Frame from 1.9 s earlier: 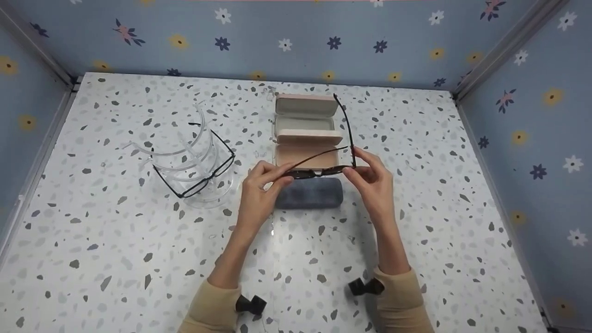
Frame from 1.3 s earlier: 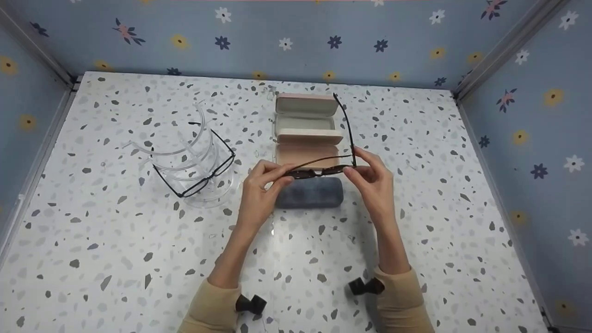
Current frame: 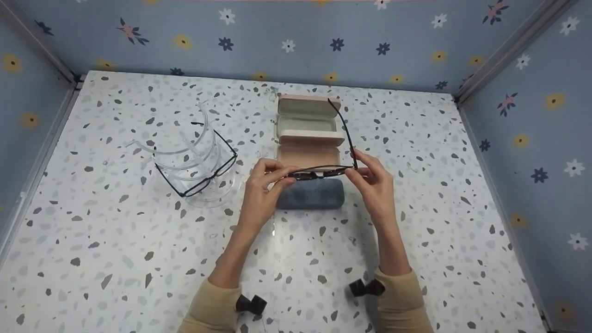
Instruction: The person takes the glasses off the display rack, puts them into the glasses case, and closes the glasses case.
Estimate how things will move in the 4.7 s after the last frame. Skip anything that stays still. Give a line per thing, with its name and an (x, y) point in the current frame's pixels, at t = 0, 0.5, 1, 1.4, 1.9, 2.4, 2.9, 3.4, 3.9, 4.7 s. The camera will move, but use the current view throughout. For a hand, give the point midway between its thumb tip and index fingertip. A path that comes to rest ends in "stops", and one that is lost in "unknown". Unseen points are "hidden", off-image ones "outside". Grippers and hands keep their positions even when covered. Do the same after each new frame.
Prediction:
right hand: (343, 155) (342, 156) (342, 155) (340, 157) (340, 158) (339, 159) (338, 159) (337, 160) stops

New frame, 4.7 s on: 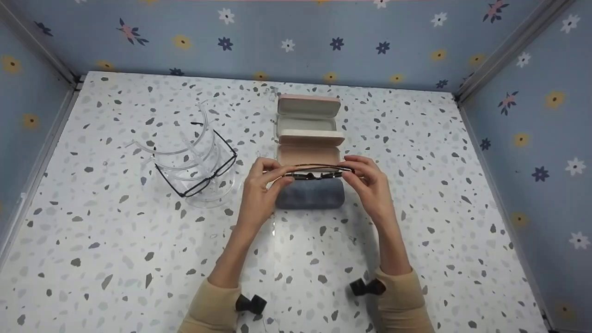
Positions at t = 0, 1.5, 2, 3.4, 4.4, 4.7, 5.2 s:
brown sunglasses: (316, 173) (313, 173) (312, 172) (314, 157) stops
left hand: (289, 170) (284, 169) (281, 167) (281, 143) (278, 141) stops
right hand: (334, 164) (334, 167) (333, 167) (332, 147) stops

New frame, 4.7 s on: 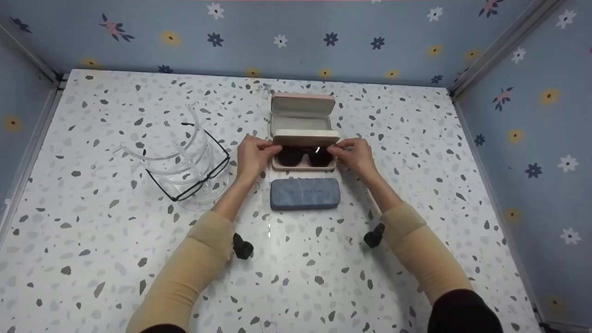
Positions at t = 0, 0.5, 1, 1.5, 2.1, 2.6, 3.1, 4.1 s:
right hand: (323, 146) (324, 146) (325, 145) (325, 146) (328, 135) (327, 132) (324, 134) (324, 140)

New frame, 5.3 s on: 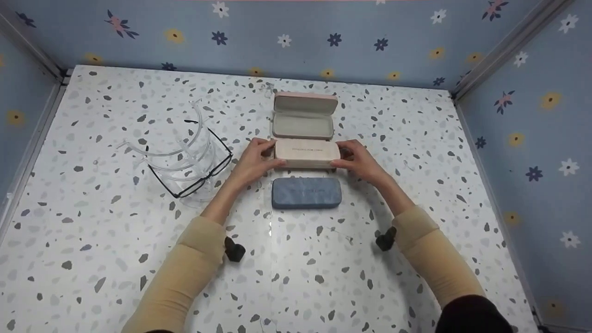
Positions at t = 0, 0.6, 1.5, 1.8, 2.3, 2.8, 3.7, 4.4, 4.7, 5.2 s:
left hand: (273, 146) (274, 151) (270, 153) (268, 159) (244, 171) (193, 184) (153, 183) (171, 183) (170, 183) (182, 191)
right hand: (324, 150) (323, 154) (326, 146) (317, 138) (288, 131) (254, 131) (224, 138) (220, 151) (219, 150) (226, 146)

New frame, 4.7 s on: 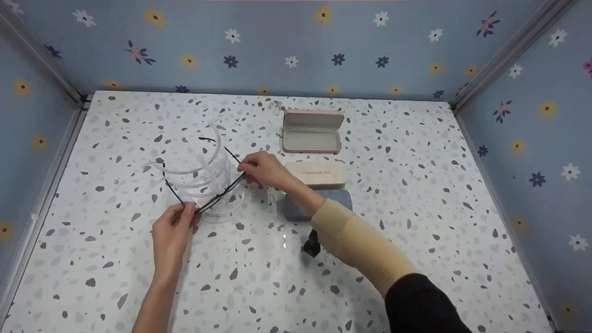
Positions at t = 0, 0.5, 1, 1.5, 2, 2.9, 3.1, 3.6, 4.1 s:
thin black-framed eyeglasses: (222, 195) (231, 197) (253, 195) (270, 195) (283, 193) (306, 184) (310, 184) (313, 183) (319, 183)
left hand: (189, 199) (201, 207) (228, 213) (247, 214) (261, 211) (281, 198) (282, 194) (278, 180) (281, 170)
right hand: (234, 166) (241, 162) (256, 159) (268, 158) (280, 155) (311, 149) (318, 149) (332, 159) (340, 165)

